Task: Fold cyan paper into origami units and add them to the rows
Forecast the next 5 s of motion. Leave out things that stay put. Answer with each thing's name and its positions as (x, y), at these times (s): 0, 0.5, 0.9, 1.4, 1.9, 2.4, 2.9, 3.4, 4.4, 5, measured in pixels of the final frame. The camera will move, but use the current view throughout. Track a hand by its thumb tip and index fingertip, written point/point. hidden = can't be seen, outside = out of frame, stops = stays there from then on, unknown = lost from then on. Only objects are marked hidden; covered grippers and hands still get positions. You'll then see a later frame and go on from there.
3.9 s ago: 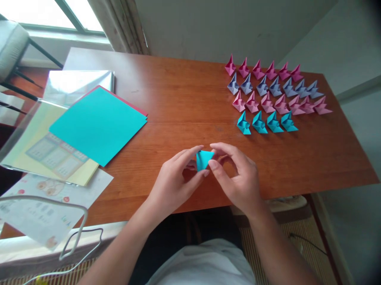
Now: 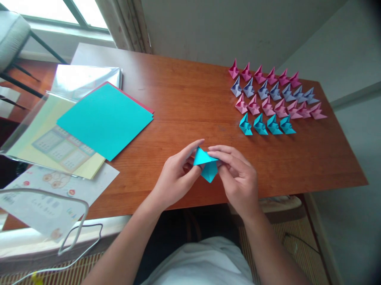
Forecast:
partly folded cyan origami paper: (206, 163) (208, 161) (209, 167) (208, 161) (206, 159) (213, 156) (218, 158) (218, 161) (215, 160) (208, 149)
left hand: (203, 165)/(204, 141) (202, 165)/(203, 140) (201, 167)/(211, 148) (208, 169)/(208, 145) (212, 168)/(206, 150) (218, 174)/(208, 158) (210, 166)/(208, 166) (208, 167)/(209, 166) (211, 168)/(207, 170) (204, 157)/(200, 161)
right hand: (219, 162)/(208, 155) (219, 163)/(211, 154) (220, 166)/(206, 157) (220, 167)/(205, 163) (222, 160)/(220, 145) (220, 155)/(224, 151) (234, 157)/(225, 145) (221, 154)/(219, 154) (220, 149)/(216, 143) (215, 157)/(213, 157)

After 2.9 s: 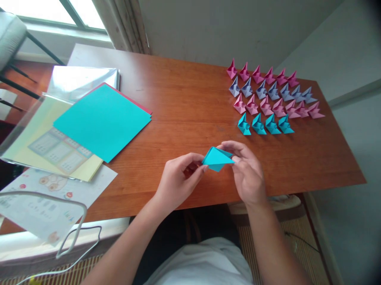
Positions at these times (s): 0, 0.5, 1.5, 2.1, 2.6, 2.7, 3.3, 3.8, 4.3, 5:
partly folded cyan origami paper: (217, 158) (216, 161) (213, 161) (206, 150) (206, 150) (206, 150) (206, 156) (203, 155) (202, 156) (203, 159)
left hand: (208, 167)/(207, 167) (207, 168)/(208, 166) (210, 168)/(205, 170) (203, 157)/(199, 162) (206, 159)/(202, 166) (207, 160)/(202, 166) (213, 170)/(210, 172) (211, 168)/(208, 171) (209, 167)/(207, 171) (206, 162)/(205, 171)
right hand: (232, 157)/(224, 146) (219, 155)/(217, 155) (218, 149)/(214, 144) (214, 157)/(211, 158) (215, 155)/(213, 159) (217, 153)/(212, 153) (213, 147)/(209, 149) (205, 150)/(203, 147) (204, 144)/(200, 146) (208, 151)/(206, 156)

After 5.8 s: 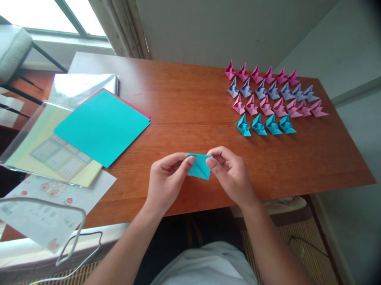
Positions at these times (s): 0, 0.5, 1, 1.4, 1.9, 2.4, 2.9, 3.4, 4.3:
partly folded cyan origami paper: (199, 166) (195, 164) (203, 159) (204, 162) (200, 161) (203, 164) (201, 166) (203, 176) (203, 164)
left hand: (197, 159)/(196, 162) (191, 156)/(191, 162) (201, 162)/(198, 166) (203, 163)/(200, 170) (196, 161)/(196, 177) (202, 165)/(197, 179) (204, 168)/(197, 179) (204, 168)/(200, 180) (205, 170)/(200, 176)
right hand: (204, 161)/(205, 164) (195, 170)/(198, 170) (202, 165)/(202, 168) (211, 156)/(210, 158) (210, 158)/(208, 162) (211, 157)/(209, 161) (204, 156)/(206, 160) (203, 161)/(207, 169) (209, 152)/(209, 159)

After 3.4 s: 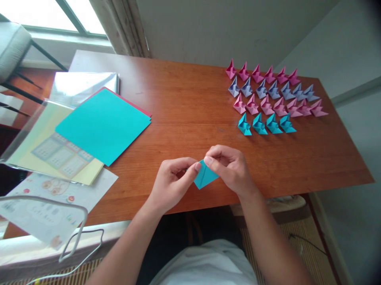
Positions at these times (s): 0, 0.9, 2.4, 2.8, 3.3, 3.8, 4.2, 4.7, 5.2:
partly folded cyan origami paper: (204, 174) (204, 162) (200, 160) stops
left hand: (205, 167)/(201, 178) (206, 168)/(201, 174) (193, 175)/(204, 166) (195, 172)/(202, 166) (194, 167)/(199, 166) (196, 161)/(196, 163) (195, 161)/(198, 160) stops
right hand: (204, 159)/(208, 167) (210, 151)/(210, 157) (204, 156)/(202, 155) (206, 172)/(203, 167) (209, 166)/(203, 166) (209, 159)/(207, 162) stops

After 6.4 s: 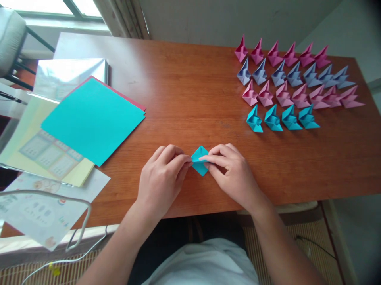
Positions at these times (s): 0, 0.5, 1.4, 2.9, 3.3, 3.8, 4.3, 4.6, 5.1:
left hand: (190, 161)/(191, 163) (195, 163)/(200, 159) (197, 158)/(200, 154) (197, 157)/(198, 154) (198, 155)/(198, 156) (198, 154)/(197, 156) (197, 154)/(197, 146) (198, 154)/(198, 148) (197, 153)/(198, 150)
right hand: (208, 162)/(198, 162) (205, 162)/(198, 162) (210, 158)/(207, 158) (213, 158)/(210, 157) (211, 154)/(210, 158) (206, 152)/(205, 153) (205, 148)/(203, 152) stops

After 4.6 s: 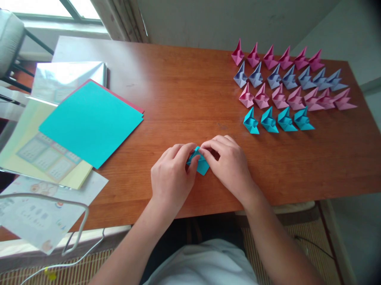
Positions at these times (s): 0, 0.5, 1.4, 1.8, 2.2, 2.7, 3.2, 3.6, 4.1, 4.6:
left hand: (195, 156)/(195, 150) (194, 155)/(196, 152) (195, 164)/(195, 166) (194, 163)/(195, 166) (193, 159)/(195, 162) (194, 160)/(196, 162) (196, 164)/(201, 157) (196, 160)/(198, 159) (194, 158)/(198, 151) (193, 157)/(196, 150)
right hand: (201, 149)/(201, 153) (201, 149)/(201, 153) (214, 165)/(211, 163) (212, 160)/(214, 163) (212, 160)/(215, 165) (203, 161)/(195, 156) (203, 160)/(196, 158) (206, 159)/(201, 160) (206, 155)/(205, 157) (204, 152)/(203, 154)

